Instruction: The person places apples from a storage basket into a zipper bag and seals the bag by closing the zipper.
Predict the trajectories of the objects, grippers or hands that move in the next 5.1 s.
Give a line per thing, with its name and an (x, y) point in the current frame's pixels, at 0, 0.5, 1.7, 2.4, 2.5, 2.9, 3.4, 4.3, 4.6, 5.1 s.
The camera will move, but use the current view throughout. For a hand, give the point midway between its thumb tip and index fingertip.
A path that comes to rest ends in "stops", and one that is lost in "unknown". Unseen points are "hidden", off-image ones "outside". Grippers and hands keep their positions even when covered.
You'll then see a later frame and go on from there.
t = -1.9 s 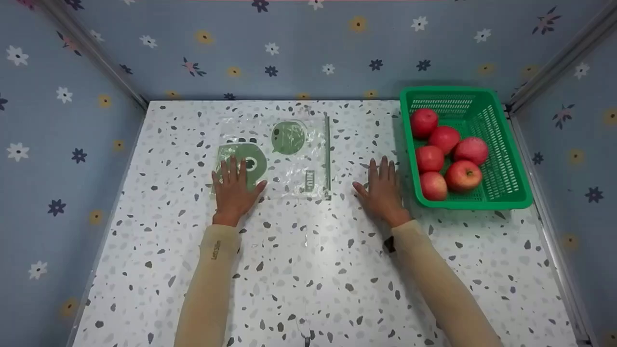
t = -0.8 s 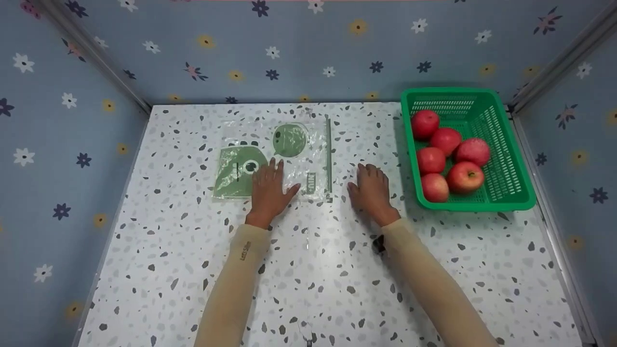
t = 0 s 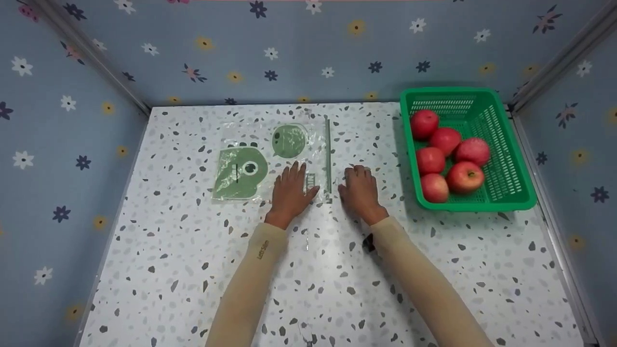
left hand: (303, 170) (310, 172) (318, 169) (317, 171) (317, 171) (319, 174) (315, 168) (313, 161) (312, 159) (310, 155)
right hand: (337, 176) (333, 175) (324, 178) (322, 181) (324, 179) (329, 170) (326, 171) (336, 167) (339, 166) (342, 164)

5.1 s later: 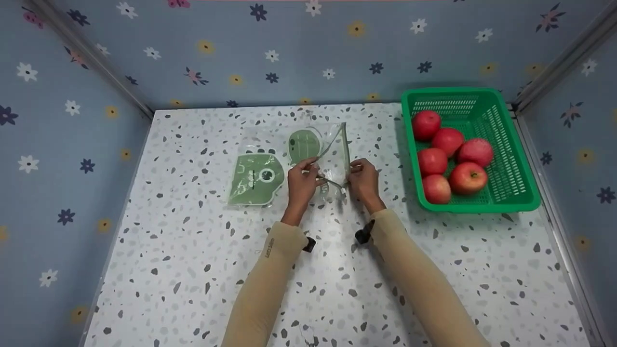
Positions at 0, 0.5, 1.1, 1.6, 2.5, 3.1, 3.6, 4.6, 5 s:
right hand: (344, 166) (346, 158) (351, 153) (364, 154) (401, 155) (421, 166) (427, 180) stops

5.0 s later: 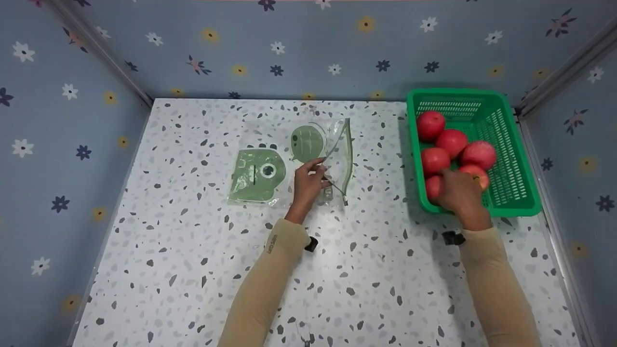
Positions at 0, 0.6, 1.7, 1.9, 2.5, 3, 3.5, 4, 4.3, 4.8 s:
red apple: (435, 188) (443, 182) (415, 169) (408, 169) (377, 170) (360, 172) (350, 171) (346, 169) (344, 170) (341, 171)
right hand: (430, 179) (436, 179) (412, 163) (404, 162) (373, 164) (353, 165) (344, 165) (339, 163) (335, 163) (332, 165)

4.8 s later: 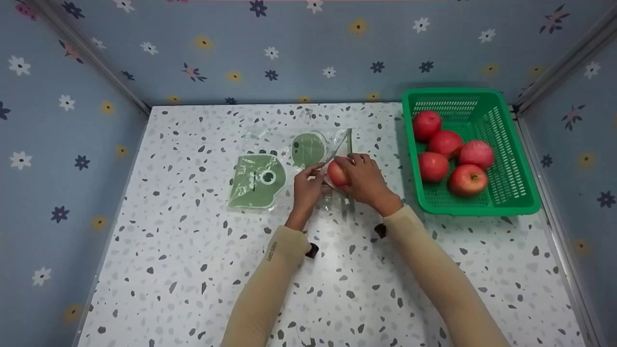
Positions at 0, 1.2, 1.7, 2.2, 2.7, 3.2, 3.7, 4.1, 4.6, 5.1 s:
right hand: (330, 168) (325, 167) (340, 168) (372, 162) (409, 158) (442, 164) (464, 171) (462, 176) (457, 173) (455, 173)

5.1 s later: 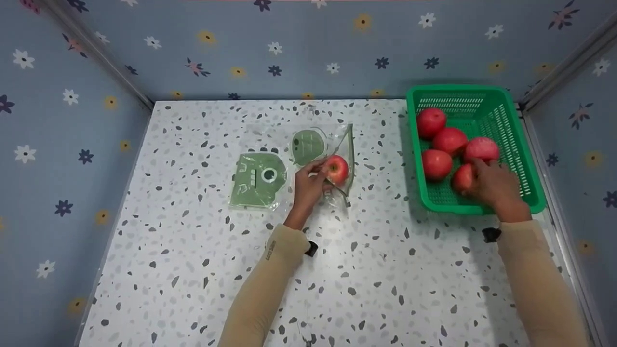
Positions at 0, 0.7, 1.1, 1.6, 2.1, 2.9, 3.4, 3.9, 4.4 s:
red apple with yellowish top: (467, 178) (469, 172) (462, 165) (441, 152) (415, 151) (379, 162) (368, 172) (361, 175) (357, 174)
right hand: (459, 171) (463, 167) (458, 162) (438, 148) (410, 146) (374, 159) (362, 166) (353, 170) (351, 168)

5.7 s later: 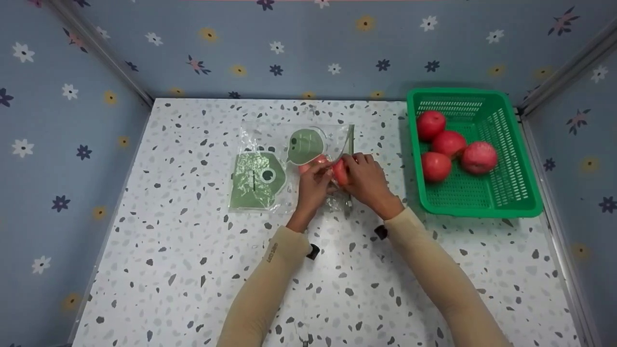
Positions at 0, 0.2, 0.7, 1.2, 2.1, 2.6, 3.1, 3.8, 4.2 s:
right hand: (335, 166) (334, 167) (331, 169) (332, 169) (400, 164) (436, 163) (441, 163) (432, 162) (429, 163)

